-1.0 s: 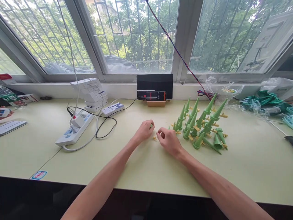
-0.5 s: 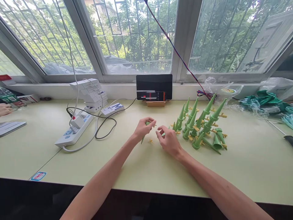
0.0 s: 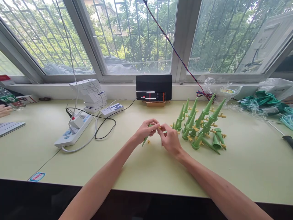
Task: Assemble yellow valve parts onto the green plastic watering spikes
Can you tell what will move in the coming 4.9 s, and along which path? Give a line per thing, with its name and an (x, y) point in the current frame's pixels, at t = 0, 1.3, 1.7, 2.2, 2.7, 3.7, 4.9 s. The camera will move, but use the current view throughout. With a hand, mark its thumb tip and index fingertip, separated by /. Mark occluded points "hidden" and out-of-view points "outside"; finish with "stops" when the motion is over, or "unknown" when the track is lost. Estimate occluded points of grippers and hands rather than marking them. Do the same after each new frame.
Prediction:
green plastic watering spike: (147, 134) (151, 134) (152, 135) (152, 135) (152, 134) (155, 129) (154, 130)
yellow valve body: (159, 127) (155, 131) (155, 130) (156, 130) (156, 130) (159, 126) (159, 127)
left hand: (161, 124)/(158, 127) (157, 121)/(157, 124) (158, 121)/(158, 124) (158, 122)/(159, 125) (158, 121)/(159, 124) (156, 123)/(156, 122) (156, 125)/(157, 125)

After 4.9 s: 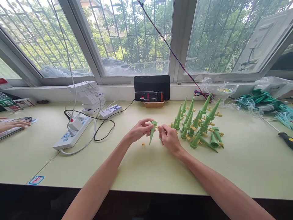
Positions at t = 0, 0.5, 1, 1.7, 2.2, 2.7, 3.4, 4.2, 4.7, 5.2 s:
right hand: (159, 126)/(160, 135) (158, 126)/(158, 129) (159, 126)/(159, 131) (159, 125)/(159, 133) (158, 127)/(158, 131) (158, 127)/(159, 133) (159, 125)/(161, 136) (158, 126)/(155, 129) (159, 126)/(159, 134) (158, 125)/(158, 133)

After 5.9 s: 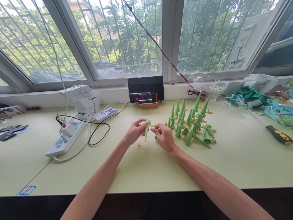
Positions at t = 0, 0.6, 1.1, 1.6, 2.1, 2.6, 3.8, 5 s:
right hand: (152, 128)/(153, 131) (154, 126)/(158, 134) (155, 125)/(159, 135) (152, 128)/(151, 126) (153, 129)/(149, 128) (153, 129)/(154, 135) (152, 125)/(155, 133) (152, 126)/(154, 135)

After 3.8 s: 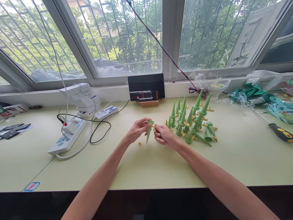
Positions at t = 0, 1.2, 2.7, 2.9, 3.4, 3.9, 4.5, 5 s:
green plastic watering spike: (149, 131) (148, 130) (147, 131) (145, 130) (146, 136) stops
yellow valve body: (154, 128) (152, 127) (152, 126) (151, 126) (151, 134) stops
left hand: (152, 125)/(153, 123) (151, 122)/(150, 124) (151, 123)/(151, 122) (150, 123)/(149, 123) (150, 129)/(148, 130) (144, 124)/(144, 126) (146, 137)/(138, 137) (143, 145)/(139, 143)
right hand: (153, 123)/(156, 131) (153, 124)/(155, 133) (153, 124)/(155, 132) (155, 124)/(155, 130) (154, 127)/(154, 132) (153, 129)/(153, 134) (152, 131)/(152, 134) (152, 131)/(151, 134)

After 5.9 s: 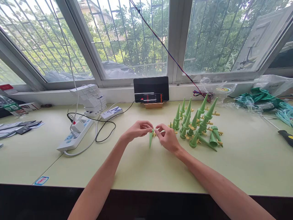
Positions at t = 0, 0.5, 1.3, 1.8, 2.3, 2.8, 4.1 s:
green plastic watering spike: (151, 138) (151, 138) (151, 138) (151, 138) (152, 137) (151, 137) (148, 131)
yellow valve body: (154, 134) (154, 134) (154, 134) (154, 134) (155, 135) (154, 135) (152, 127)
left hand: (154, 129)/(153, 130) (155, 132)/(154, 132) (155, 129)/(153, 130) (155, 127)/(152, 129) (155, 130)/(153, 130) (154, 131)/(152, 132) (152, 123)/(150, 125)

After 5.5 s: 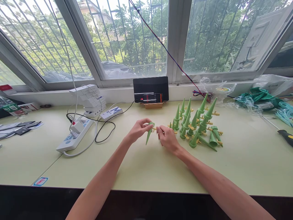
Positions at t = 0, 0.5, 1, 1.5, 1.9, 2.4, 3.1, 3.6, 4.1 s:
right hand: (157, 127)/(158, 136) (155, 128)/(155, 130) (156, 128)/(156, 133) (157, 126)/(159, 137) (156, 127)/(157, 134) (156, 128)/(156, 133) (157, 126)/(160, 138) (156, 128)/(157, 131) (158, 126)/(159, 137)

